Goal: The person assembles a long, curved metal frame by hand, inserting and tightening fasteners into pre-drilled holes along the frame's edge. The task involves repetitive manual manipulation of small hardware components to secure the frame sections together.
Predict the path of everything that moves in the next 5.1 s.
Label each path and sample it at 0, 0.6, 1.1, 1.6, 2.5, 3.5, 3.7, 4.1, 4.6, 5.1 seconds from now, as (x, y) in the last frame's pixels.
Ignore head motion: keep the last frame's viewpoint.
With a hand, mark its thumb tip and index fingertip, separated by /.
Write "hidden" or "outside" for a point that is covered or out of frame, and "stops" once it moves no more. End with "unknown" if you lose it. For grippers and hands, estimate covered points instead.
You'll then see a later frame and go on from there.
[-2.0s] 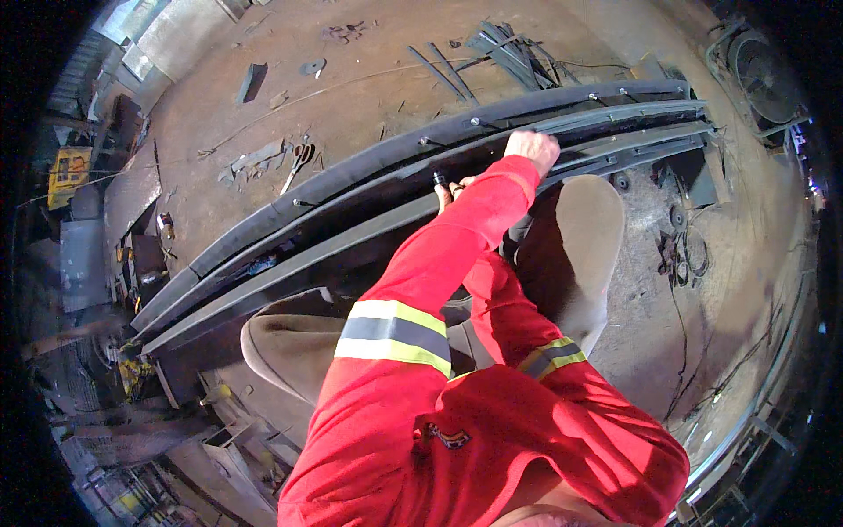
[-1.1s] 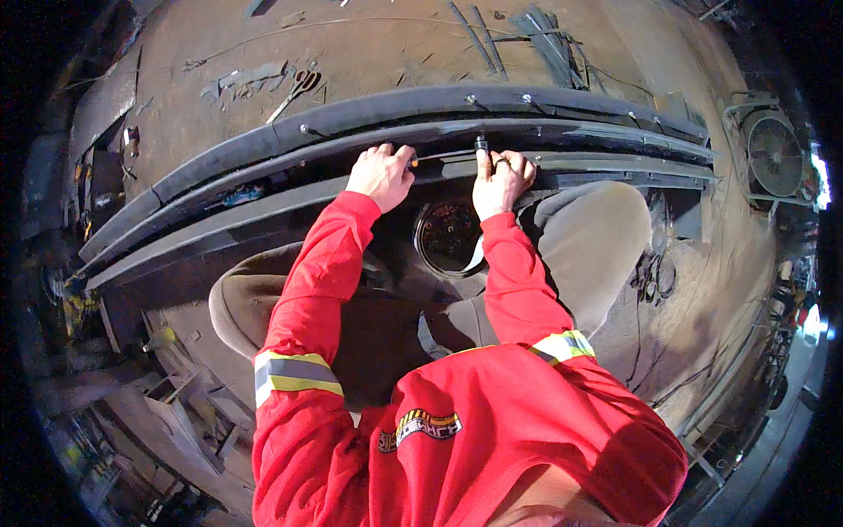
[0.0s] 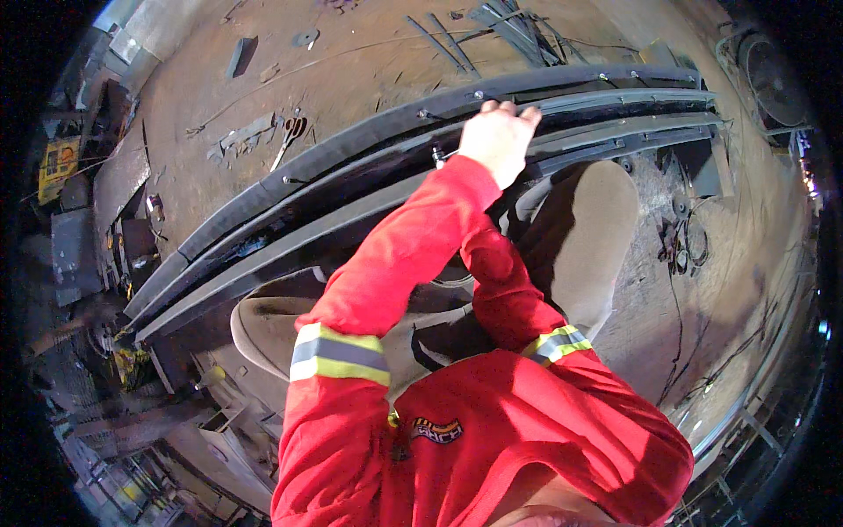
screwdriver with black and yellow handle: (456, 153) (512, 135) (382, 178) (402, 177) (404, 175) (499, 144) (497, 143) (454, 113) (397, 182) (395, 181)
left hand: (527, 139)/(533, 118) (553, 133)/(551, 131) (364, 197)/(372, 176) (379, 193)/(388, 174) (383, 192)/(391, 168) (535, 153)/(534, 145) (538, 140)/(536, 132) (430, 135)/(441, 99) (390, 192)/(389, 178) (387, 192)/(386, 177)

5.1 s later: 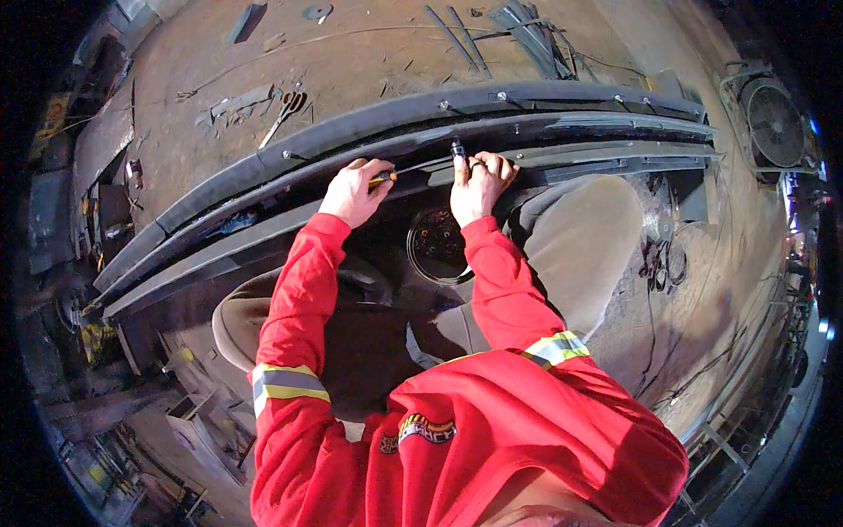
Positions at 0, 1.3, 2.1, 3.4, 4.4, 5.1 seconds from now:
screwdriver with black and yellow handle: (398, 173) (448, 156) (500, 145) (397, 176) (396, 173) (403, 169)
left hand: (388, 183)/(388, 168) (435, 158)/(443, 124) (539, 145)/(538, 135) (385, 187)/(383, 171) (386, 183)/(384, 169) (398, 177)/(393, 162)

